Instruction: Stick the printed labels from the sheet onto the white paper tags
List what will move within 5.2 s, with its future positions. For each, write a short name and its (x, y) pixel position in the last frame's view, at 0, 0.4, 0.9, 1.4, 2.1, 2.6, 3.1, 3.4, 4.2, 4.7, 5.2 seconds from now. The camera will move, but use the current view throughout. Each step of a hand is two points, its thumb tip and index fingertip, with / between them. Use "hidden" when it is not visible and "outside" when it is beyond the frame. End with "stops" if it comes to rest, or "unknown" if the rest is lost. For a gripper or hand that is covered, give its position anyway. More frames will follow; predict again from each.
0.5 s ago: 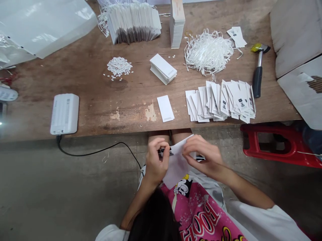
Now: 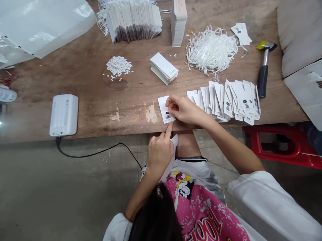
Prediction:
sheet of printed labels: (170, 157) (170, 158) (170, 157) (170, 157) (168, 164) (179, 159) (186, 192) (182, 163) (175, 159) (171, 156) (171, 156)
white paper tag: (165, 109) (165, 109) (165, 109) (165, 109) (239, 95) (235, 96) stops
small black and white label: (168, 115) (167, 115) (167, 115) (235, 102) stops
small black and white label: hidden hidden hidden hidden hidden hidden (181, 163) (181, 159) (187, 125) (169, 118) (169, 117)
left hand: (167, 139)/(171, 121) (166, 139)/(170, 122) (166, 138)/(168, 120) (166, 138)/(168, 119) (162, 145)/(153, 127) (177, 151)/(175, 132) (182, 162)/(179, 140) (180, 157)/(174, 139) (163, 158)/(173, 142) (170, 135)/(170, 123) (169, 134)/(169, 121)
right hand: (173, 110)/(167, 107) (172, 111)/(167, 108) (172, 110)/(165, 109) (171, 110)/(166, 104) (228, 113)/(221, 106) (202, 150)/(197, 140) (184, 157)/(182, 157) (187, 161)/(181, 159) (188, 127)/(184, 120) (170, 116)/(169, 119) (170, 116)/(168, 118)

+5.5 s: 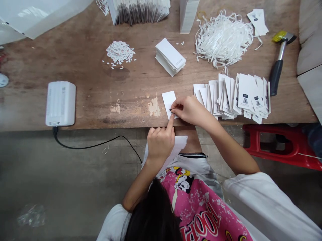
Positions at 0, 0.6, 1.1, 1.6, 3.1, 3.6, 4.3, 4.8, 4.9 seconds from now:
sheet of printed labels: (174, 151) (173, 157) (172, 158) (176, 169) (182, 172) (176, 170) (172, 159) stops
white paper tag: (169, 104) (171, 106) (254, 93) (251, 94) stops
small black and white label: (173, 112) (172, 112) (252, 98) (250, 101) stops
small black and white label: hidden hidden hidden (172, 153) (181, 153) (180, 152) (175, 113) stops
left hand: (172, 128)/(172, 115) (166, 137)/(160, 123) (165, 140)/(166, 130) (170, 149)/(169, 132) (179, 150)/(179, 148) (174, 143)/(173, 138) (167, 133)/(172, 119) stops
right hand: (174, 110)/(172, 112) (175, 120)/(171, 116) (259, 116)/(268, 103) (182, 152)/(174, 149) (183, 154)/(180, 149) (186, 152)/(183, 153) (174, 112)/(174, 113) stops

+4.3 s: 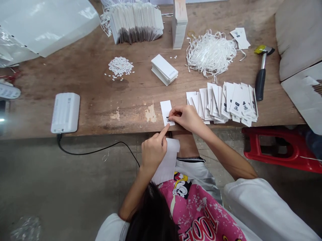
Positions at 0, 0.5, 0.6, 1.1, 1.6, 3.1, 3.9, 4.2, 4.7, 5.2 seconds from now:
sheet of printed labels: (168, 163) (167, 163) (167, 163) (168, 162) (164, 166) (169, 178) (159, 184) (159, 186) (158, 194) (160, 210)
white paper tag: (167, 112) (167, 112) (167, 112) (167, 112) (168, 121) (236, 100) stops
small stack of white tags: hidden hidden hidden hidden hidden (160, 65) (161, 64) (166, 61) (164, 72) (167, 112)
small black and white label: (169, 118) (169, 119) (169, 119) (168, 118) (169, 126) hidden hidden hidden hidden hidden
left hand: (163, 137)/(167, 124) (163, 138)/(166, 124) (164, 138)/(167, 123) (163, 138)/(167, 122) (154, 146)/(143, 135) (162, 160)/(155, 148) (150, 166)/(145, 153) (150, 166)/(145, 153) (149, 170)/(144, 157) (151, 184)/(144, 166)
right hand: (169, 118)/(169, 118) (169, 117)/(168, 118) (169, 118)/(168, 118) (172, 112)/(171, 108) (175, 134)/(169, 130) (163, 72)/(169, 58) (160, 76)/(163, 61) (163, 73)/(166, 56) (158, 79)/(163, 73) (153, 115)/(163, 105)

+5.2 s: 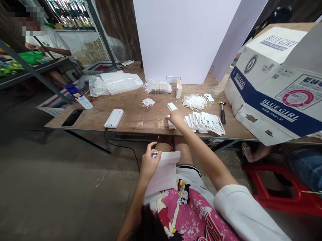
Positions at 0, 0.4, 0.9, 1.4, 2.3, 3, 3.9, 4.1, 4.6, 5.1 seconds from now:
sheet of printed labels: (164, 173) (185, 152) (191, 155) (168, 151) (175, 139) (176, 139) (173, 141) (173, 142) (174, 140) (171, 143)
white paper tag: (171, 124) (172, 121) (172, 121) (172, 121) (172, 121) (172, 121) (171, 121) (175, 118) (206, 117) (206, 117)
small black and white label: hidden hidden (187, 145) (169, 144) (174, 124) (173, 125) (172, 124) (176, 119) (206, 120) (206, 120)
left hand: (161, 151)/(157, 143) (187, 144)/(183, 143) (188, 139)/(186, 144) (168, 140)/(168, 143) (170, 135)/(173, 128) (170, 135)/(173, 127) (168, 136)/(160, 129) (167, 136)/(161, 130) (173, 135)/(171, 138) (175, 135)/(174, 139)
right hand: (165, 118)/(170, 116) (189, 146)/(183, 143) (192, 142)/(191, 142) (173, 141)/(169, 139) (175, 120)/(174, 121) (174, 121)/(174, 123) (172, 126)/(172, 124) (179, 120)/(176, 117) (198, 130)/(194, 122) (175, 135)/(176, 138)

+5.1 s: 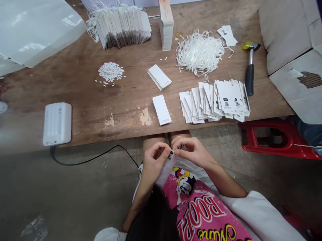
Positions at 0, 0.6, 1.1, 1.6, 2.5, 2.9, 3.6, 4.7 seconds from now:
sheet of printed labels: (167, 169) (164, 169) (172, 163) (168, 146) (170, 152) (171, 152) (170, 151) (189, 162)
white paper tag: (162, 109) (162, 109) (162, 109) (162, 109) (162, 109) (162, 109) (161, 110) (226, 97)
small black and white label: (172, 153) (168, 149) (164, 150) (164, 136) (164, 118) (164, 118) (163, 116) (227, 102)
left hand: (171, 148)/(170, 151) (166, 145)/(166, 149) (161, 142)/(164, 142) (166, 148)/(169, 145) (160, 140)/(166, 123) (161, 141)/(164, 120) (160, 143)/(153, 123) (171, 181)/(186, 183)
right hand: (173, 151)/(174, 155) (170, 151)/(167, 149) (167, 149)/(166, 150) (168, 159)/(167, 165) (165, 114)/(164, 115) (164, 114)/(163, 114) (167, 125)/(160, 115) (231, 142)/(217, 138)

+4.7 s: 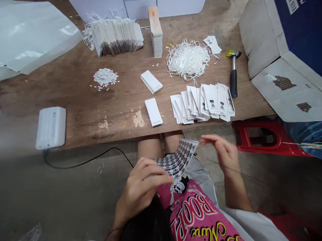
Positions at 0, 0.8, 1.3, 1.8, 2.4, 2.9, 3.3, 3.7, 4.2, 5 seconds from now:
sheet of printed labels: (176, 159) (166, 163) (173, 160) (168, 151) (160, 149) (160, 167) (165, 184) (164, 182) (158, 173) (156, 155)
small black and white label: hidden hidden hidden hidden hidden hidden hidden (170, 160) (163, 153) (155, 119)
left hand: (159, 178)/(172, 179) (149, 175)/(147, 166) (156, 178)/(155, 169) (153, 182)/(148, 163) (153, 178)/(150, 165) (144, 182)/(142, 179) (149, 162)/(148, 161) (166, 160)/(168, 158) (164, 151)/(164, 148) (155, 138)/(155, 125)
right hand: (215, 140)/(204, 137) (181, 173)/(182, 174) (194, 181)/(194, 185) (190, 169)/(191, 157) (183, 174)/(181, 165) (188, 178)/(184, 178) (177, 163)/(175, 157) (169, 160)/(168, 157) (170, 154)/(162, 154) (155, 117)/(153, 118)

